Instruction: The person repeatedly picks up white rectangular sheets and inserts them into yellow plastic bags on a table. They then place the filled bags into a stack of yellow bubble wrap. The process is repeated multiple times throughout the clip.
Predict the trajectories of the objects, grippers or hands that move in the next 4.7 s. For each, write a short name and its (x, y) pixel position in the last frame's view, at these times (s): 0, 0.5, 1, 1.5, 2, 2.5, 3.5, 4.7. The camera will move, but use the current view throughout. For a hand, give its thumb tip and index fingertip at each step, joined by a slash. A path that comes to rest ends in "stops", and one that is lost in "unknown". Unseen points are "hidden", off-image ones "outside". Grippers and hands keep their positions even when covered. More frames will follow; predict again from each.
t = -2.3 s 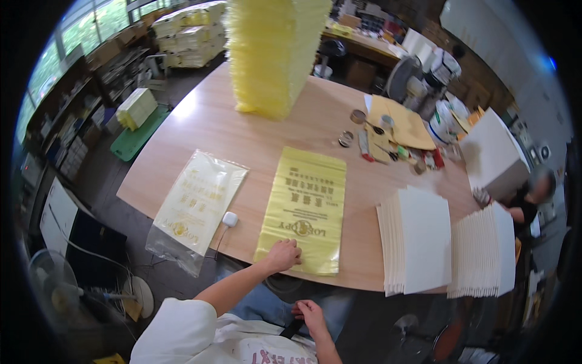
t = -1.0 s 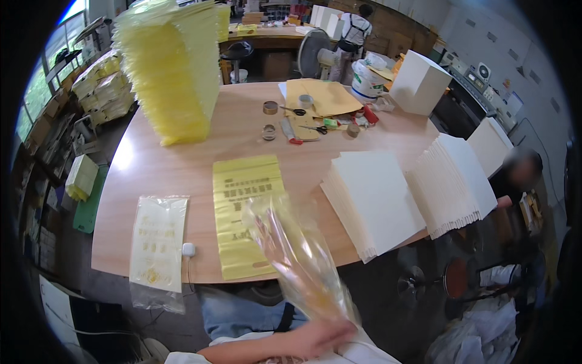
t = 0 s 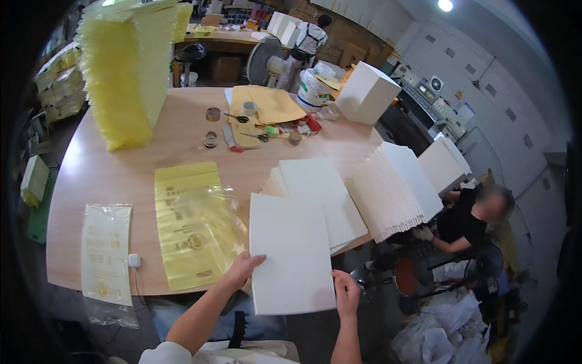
yellow printed plastic bag: (214, 226) (214, 226) (198, 233) (196, 229) (191, 240) (196, 252) (154, 274) (107, 257)
white paper sheet: (290, 254) (208, 245) (271, 288) (210, 269) (218, 291) (215, 289) (168, 269) (107, 253)
left hand: (264, 254)/(269, 255) (211, 264)/(212, 269) (195, 232)/(211, 238) (218, 287)/(219, 291) (226, 296)/(222, 294) (232, 306)/(225, 302) (134, 323)/(132, 315) (151, 277)/(149, 271)
right hand: (332, 282)/(328, 278) (217, 297)/(229, 268) (287, 316)/(276, 301) (229, 283)/(215, 286) (259, 309)/(252, 307) (245, 287)/(247, 275) (213, 299)/(208, 296) (233, 315)/(231, 319)

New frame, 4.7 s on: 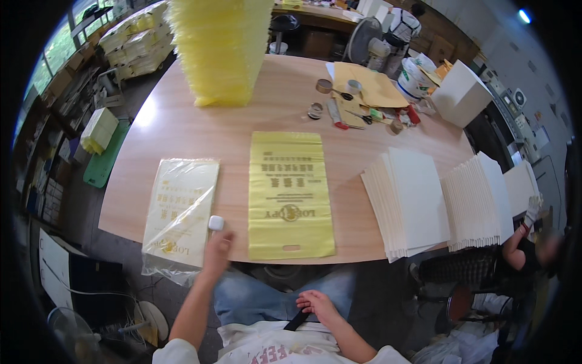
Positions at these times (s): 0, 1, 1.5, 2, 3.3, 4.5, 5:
yellow printed plastic bag: (290, 194) (298, 208) (349, 253) (317, 191) (292, 188) (296, 228) (298, 227)
white paper sheet: (418, 197) (418, 197) (418, 197) (418, 197) (332, 252) (292, 255) (298, 249)
left hand: (227, 241)/(227, 235) (297, 223)/(301, 223) (362, 327)/(373, 319) (327, 252)/(324, 246) (324, 252)/(324, 253) (304, 293)/(299, 288) (266, 266)/(270, 250)
right hand: (303, 293)/(298, 296) (322, 253)/(327, 248) (315, 224)/(320, 214) (402, 249)/(415, 241) (337, 282)/(335, 263) (318, 287)/(310, 285) (330, 273)/(329, 268)

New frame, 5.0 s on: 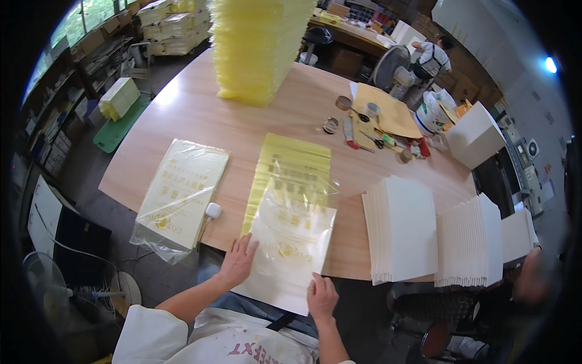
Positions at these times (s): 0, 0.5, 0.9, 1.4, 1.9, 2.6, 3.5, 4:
yellow printed plastic bag: (291, 232) (277, 268) (193, 213) (175, 196) (180, 198) stops
white paper sheet: (286, 253) (276, 263) (192, 207) (177, 191) (183, 193) stops
yellow printed plastic bag: hidden (279, 190) (279, 190) (279, 190) (279, 190) (302, 201) (296, 210) (320, 250)
left hand: (252, 264)/(259, 249) (229, 327)/(238, 304) (132, 252)/(135, 248) (190, 251)/(186, 232) (194, 249)/(189, 232) (281, 246)/(277, 243) (297, 244)/(298, 237) (328, 339)/(347, 330)
right hand: (313, 283)/(312, 278) (314, 335)/(311, 333) (223, 265)/(221, 267) (196, 228)/(196, 231) (251, 286)/(247, 287) (278, 279)/(272, 279) (294, 265)/(298, 255) (303, 249)/(310, 237)

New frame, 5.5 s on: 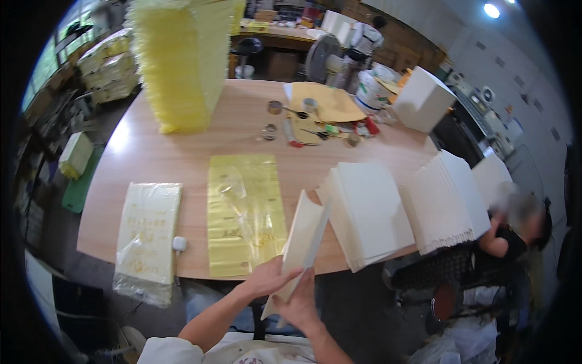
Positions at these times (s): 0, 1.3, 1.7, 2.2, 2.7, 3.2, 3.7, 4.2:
yellow printed plastic bag: (247, 214) (248, 224) (249, 248) (255, 248) (250, 274) (240, 259) (200, 256) (143, 238)
white paper sheet: (300, 248) (264, 273) (246, 266) (257, 272) (249, 271) (238, 253) (198, 248) (143, 232)
left hand: (292, 266)/(284, 256) (272, 292)/(275, 287) (267, 312)/(270, 301) (222, 299)/(215, 274) (217, 324)/(215, 300) (197, 307)/(195, 294) (161, 300)/(165, 300) (171, 279)/(161, 264)
right hand: (282, 293)/(304, 267) (277, 292)/(263, 291) (295, 306)/(290, 301) (289, 303)/(285, 295) (297, 320)/(293, 316) (276, 308)/(273, 310) (228, 292)/(224, 288) (170, 266)/(168, 264)

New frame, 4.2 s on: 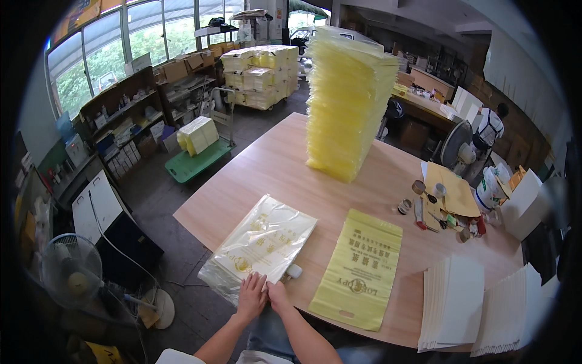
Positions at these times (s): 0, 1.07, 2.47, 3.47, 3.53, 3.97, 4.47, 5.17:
yellow printed plastic bag: (360, 268) (362, 268) (378, 291) (367, 278) (367, 278) (367, 278) (360, 263) (359, 295)
white paper sheet: (465, 301) (465, 301) (465, 301) (410, 341) (406, 344) (395, 311) (390, 337) (352, 317)
left hand: (264, 292)/(263, 277) (345, 311)/(340, 307) outside/(382, 362) (394, 333)/(393, 335) (385, 340)/(385, 339) (377, 326)/(372, 319) (355, 255)/(367, 267) (341, 352)/(338, 348)
right hand: (265, 280)/(262, 277) (345, 342)/(339, 341) (351, 323)/(354, 313) outside/(426, 363) outside (353, 349)/(390, 329) outside/(377, 352) (343, 353)/(338, 349)

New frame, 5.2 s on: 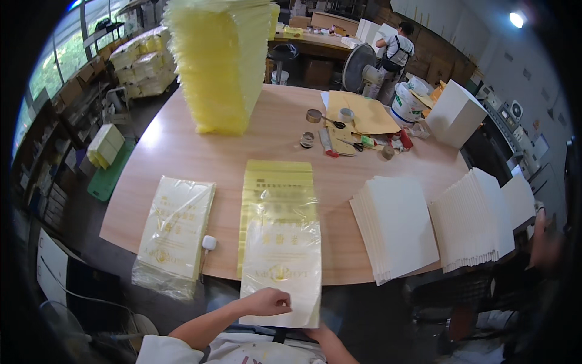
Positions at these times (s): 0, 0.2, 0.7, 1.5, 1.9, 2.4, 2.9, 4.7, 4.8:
yellow printed plastic bag: (282, 246) (281, 250) (283, 273) (167, 227) (167, 231) (173, 232) stops
white paper sheet: (282, 271) (279, 271) (277, 283) (162, 221) (165, 226) (175, 226) stops
yellow printed plastic bag: hidden hidden (268, 213) (268, 213) (268, 213) (268, 213) (283, 218) stops
left hand: (289, 310)/(286, 307) (291, 319)/(285, 315) (244, 327)/(247, 306) (124, 288)/(122, 289) (203, 277)/(190, 261) (243, 272)/(240, 258) (282, 270)/(276, 267) (252, 243)/(256, 248) (252, 244)/(256, 248)
right hand: (298, 309)/(293, 306) (320, 318)/(327, 307) (315, 337)/(311, 329) (208, 253)/(211, 259) (200, 257)/(204, 261) (301, 317)/(299, 318) (285, 299)/(282, 301) (309, 273)/(314, 273) (310, 273)/(314, 272)

